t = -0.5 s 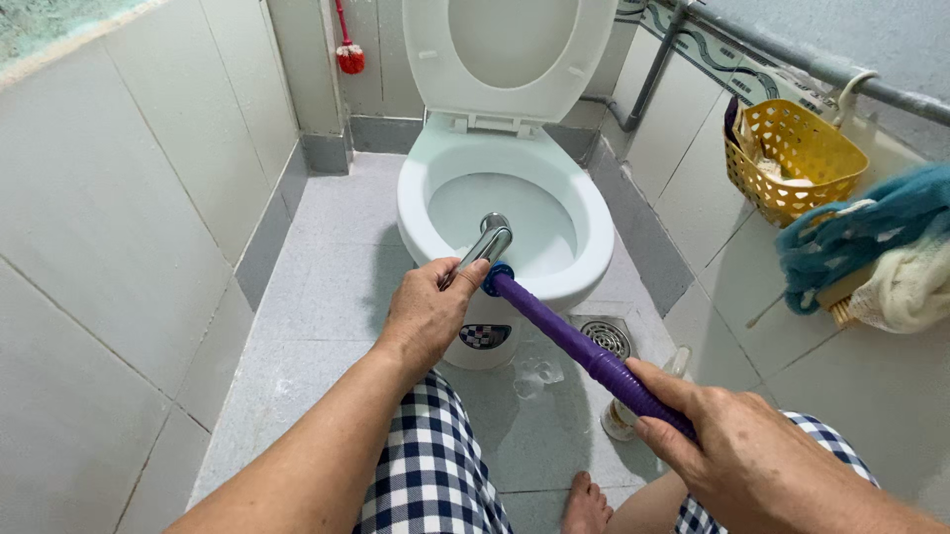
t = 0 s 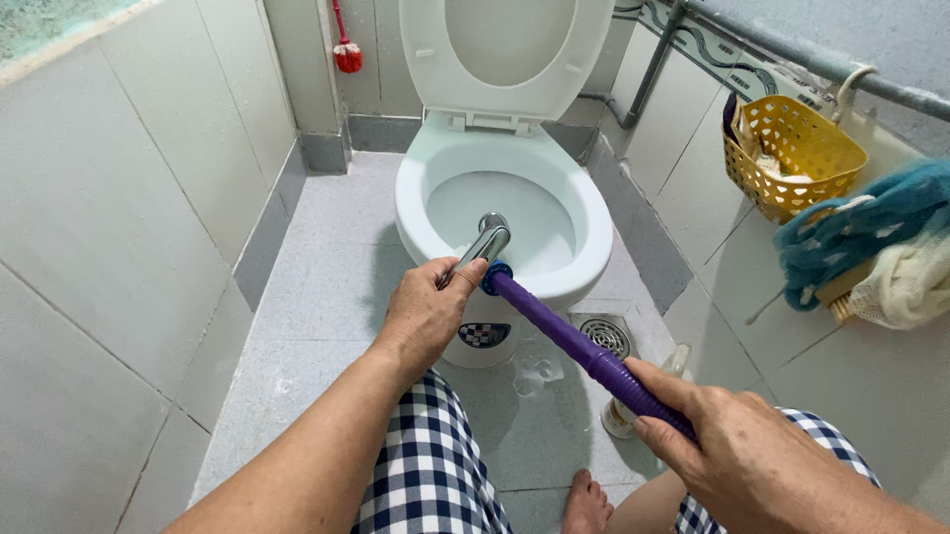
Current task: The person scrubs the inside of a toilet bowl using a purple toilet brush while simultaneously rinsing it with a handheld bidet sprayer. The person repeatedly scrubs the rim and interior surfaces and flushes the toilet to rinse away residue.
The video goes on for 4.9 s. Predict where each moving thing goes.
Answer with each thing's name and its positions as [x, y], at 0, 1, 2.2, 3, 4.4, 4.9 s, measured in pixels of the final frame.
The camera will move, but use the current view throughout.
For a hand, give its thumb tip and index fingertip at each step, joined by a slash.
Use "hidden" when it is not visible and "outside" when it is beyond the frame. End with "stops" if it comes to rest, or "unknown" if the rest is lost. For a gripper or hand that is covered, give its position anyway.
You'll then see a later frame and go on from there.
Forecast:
right hand: [638, 425]/[633, 383] [635, 430]/[629, 385] [635, 435]/[628, 394] [642, 443]/[633, 394] [636, 450]/[628, 397] [634, 451]/[631, 403]

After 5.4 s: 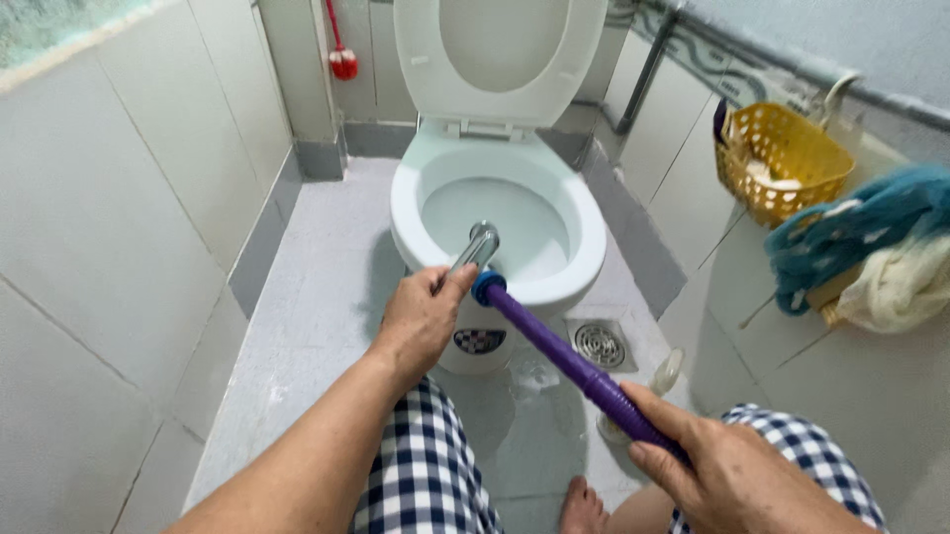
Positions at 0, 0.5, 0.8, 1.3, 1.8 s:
purple toilet brush: [582, 374] [587, 366] [675, 298] [655, 331] [681, 318]
chrome bidet sprayer: [471, 257] [471, 257] [480, 263] [508, 284] [510, 290]
left hand: [470, 269]/[475, 301] [469, 268]/[474, 299] [479, 277]/[483, 304] [503, 303]/[499, 311] [506, 306]/[502, 320]
right hand: [637, 452]/[622, 395] [644, 432]/[638, 383] [726, 360]/[714, 323] [734, 366]/[723, 342] [753, 364]/[744, 342]

